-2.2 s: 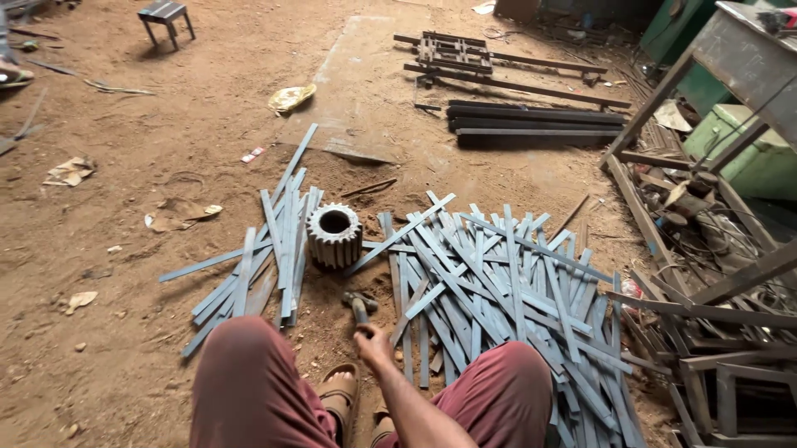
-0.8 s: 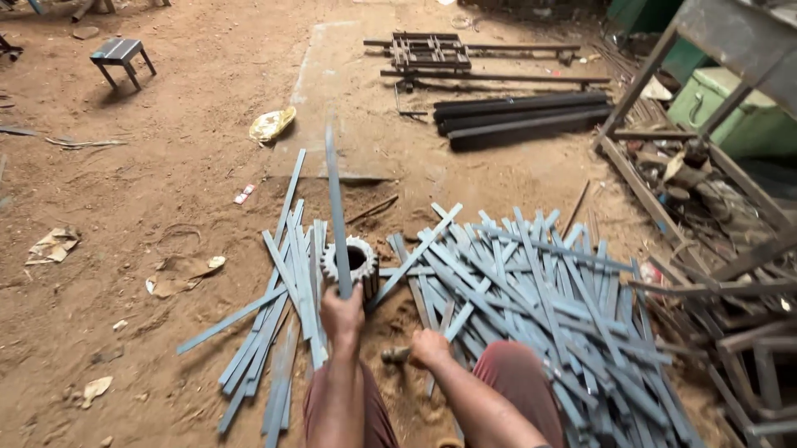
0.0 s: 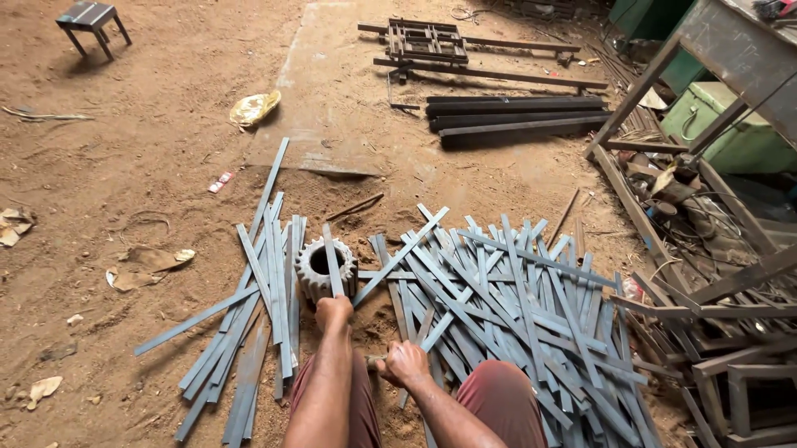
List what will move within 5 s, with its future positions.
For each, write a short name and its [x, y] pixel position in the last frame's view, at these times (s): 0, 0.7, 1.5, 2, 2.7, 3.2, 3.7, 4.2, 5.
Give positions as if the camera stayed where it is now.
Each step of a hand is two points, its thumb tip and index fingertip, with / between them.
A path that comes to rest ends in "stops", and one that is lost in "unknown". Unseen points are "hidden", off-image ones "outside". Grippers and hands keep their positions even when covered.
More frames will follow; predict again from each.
ball-peen hammer: [377, 363] [375, 363] [384, 363] [382, 365] [381, 375] [363, 323] [368, 231] [304, 208] [340, 327]
flat blue-grey metal strip: [333, 264] [335, 270] [325, 288] [325, 269] [320, 289] [305, 317] [303, 338] [301, 349] [295, 332]
left hand: [337, 295]/[334, 306] [340, 295]/[352, 300] [323, 344]/[328, 341] [325, 301]/[337, 296] [321, 344]/[331, 346] [296, 402]/[304, 436] [300, 426]/outside [300, 433]/outside [298, 402]/[291, 412]
right hand: [379, 360]/[393, 352] [377, 366]/[395, 355] [391, 370]/[405, 365] [401, 376]/[405, 366] [409, 407]/[422, 399] [373, 370]/[384, 380] [341, 289]/[334, 278] [323, 279]/[328, 275] [380, 400]/[378, 395]

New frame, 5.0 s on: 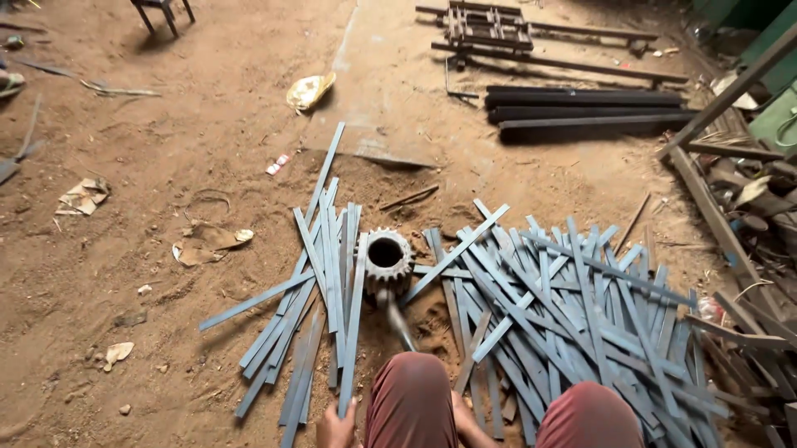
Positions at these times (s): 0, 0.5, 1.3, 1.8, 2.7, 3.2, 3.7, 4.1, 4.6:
ball-peen hammer: [398, 324] [423, 343] [474, 384] [472, 379] [452, 356] [441, 263] [460, 351] [464, 367] [465, 366]
flat blue-grey metal strip: [354, 324] [389, 93] [402, 279] [416, 266] [390, 249] [390, 236] [389, 257] [406, 250] [408, 250]
left hand: [355, 395]/[346, 403] [352, 222]/[391, 226] [399, 308]/[414, 311] [415, 278]/[433, 288] [373, 319]/[369, 322] [370, 310]/[365, 307] [388, 314]/[394, 321] [406, 261]/[425, 275] [417, 271]/[431, 282]

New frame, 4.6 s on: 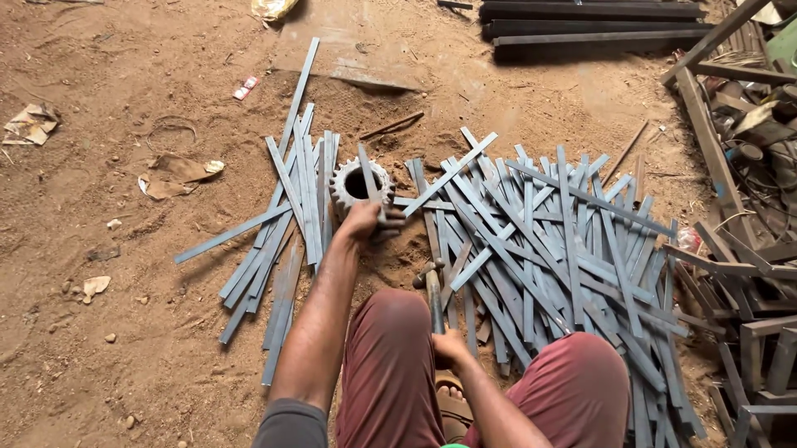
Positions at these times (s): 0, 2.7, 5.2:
ball-peen hammer: [435, 296] [407, 267] [407, 267]
flat blue-grey metal strip: [371, 182] [331, 156] [632, 259]
left hand: [381, 204]/[396, 215] [337, 254]/[317, 247] [339, 300]/[344, 298]
right hand: [426, 334]/[431, 344] [478, 293]/[478, 277] [450, 342]/[449, 323]

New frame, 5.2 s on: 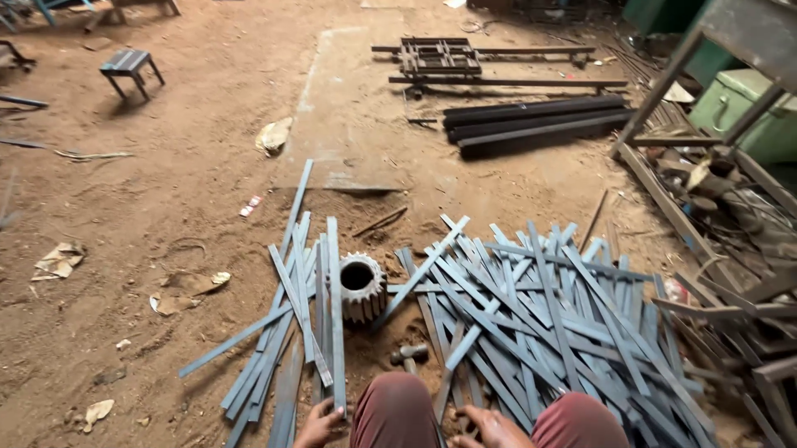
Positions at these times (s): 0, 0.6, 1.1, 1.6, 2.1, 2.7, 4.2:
ball-peen hammer: [410, 362] [410, 362] [421, 365] [434, 368] [413, 267] [334, 226] [433, 368]
flat blue-grey metal strip: [336, 317] [346, 312] [358, 290] [350, 305] [337, 312] [336, 356] [369, 276]
left hand: [346, 404]/[350, 400] [356, 364]/[364, 370] [364, 315]/[384, 314] [367, 351]/[379, 347] [347, 389]/[356, 409] [338, 444]/outside [368, 290]/[381, 290]
right hand: [462, 435]/[458, 414] outside/[476, 417] [450, 419]/[457, 421] [445, 426]/[440, 441] [424, 338]/[417, 341] [364, 293]/[366, 308] [437, 423]/[443, 435]

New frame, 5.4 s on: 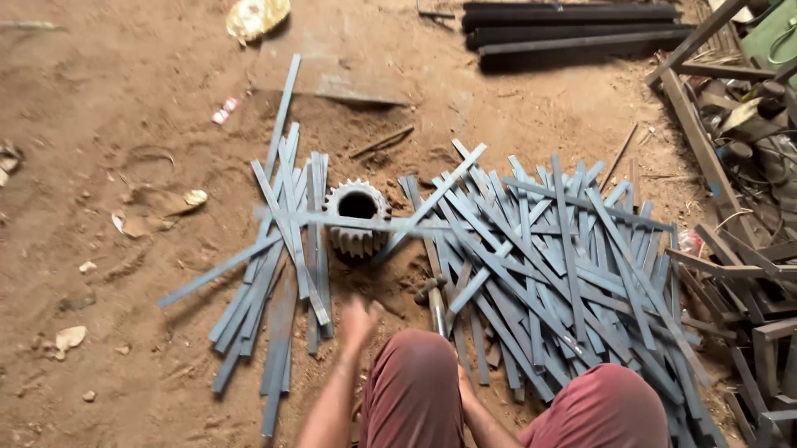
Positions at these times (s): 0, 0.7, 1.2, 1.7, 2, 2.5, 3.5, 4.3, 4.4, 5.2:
ball-peen hammer: [437, 309] [440, 314] [438, 317] [440, 285] [443, 200] [398, 263] [429, 290] [423, 276] [428, 279] [444, 298]
flat blue-grey metal strip: [355, 223] [367, 232] [365, 227] [347, 218] [343, 222] [344, 239] hidden hidden hidden hidden
flat blue-grey metal strip: hidden hidden hidden hidden hidden hidden [297, 232] [292, 231] [295, 270] [335, 260]
left hand: [378, 308]/[362, 301] [368, 260]/[388, 261] [364, 246]/[385, 248] [350, 295]/[362, 311] [350, 302]/[361, 319] [347, 319]/[355, 335] [331, 312]/[318, 321] [317, 320]/[308, 320] [320, 359]/[309, 352] [353, 315]/[344, 315]
right hand: [444, 364]/[439, 364] [444, 376]/[439, 375] [439, 377]/[436, 382] [460, 359]/[459, 357] [418, 293]/[429, 282] [422, 327]/[428, 324] [445, 297]/[453, 287] [430, 283]/[436, 275] [442, 287]/[447, 274] [466, 329]/[471, 308]

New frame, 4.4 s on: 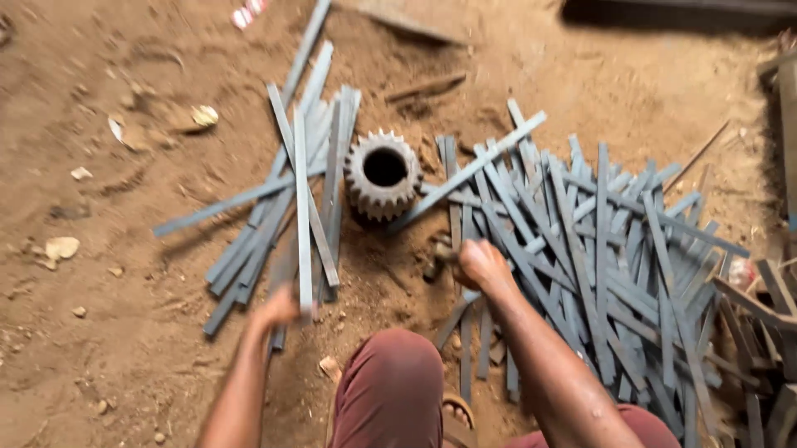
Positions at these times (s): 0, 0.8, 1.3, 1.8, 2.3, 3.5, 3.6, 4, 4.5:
ball-peen hammer: [442, 256] [454, 280] [459, 303] [467, 313] hidden [446, 314] [445, 309] [541, 192] [401, 119]
flat blue-grey metal strip: [303, 212] [345, 213] [337, 236] [344, 269] [367, 233] [375, 156] [375, 150] [360, 138] [356, 175]
left hand: [313, 308]/[303, 298] [354, 276]/[345, 272] [331, 300]/[336, 314] [329, 372]/[315, 373] [347, 308]/[348, 314] [349, 221]/[354, 235] [350, 214]/[354, 232] [351, 214]/[356, 234] [351, 252]/[354, 272]
right hand: [455, 269]/[463, 255] [469, 316]/[480, 295] [461, 342]/[456, 320] [460, 351]/[455, 339] [461, 361]/[461, 351] [441, 348]/[432, 357] [440, 350]/[440, 355] [415, 278]/[419, 252] [397, 240]/[398, 246]

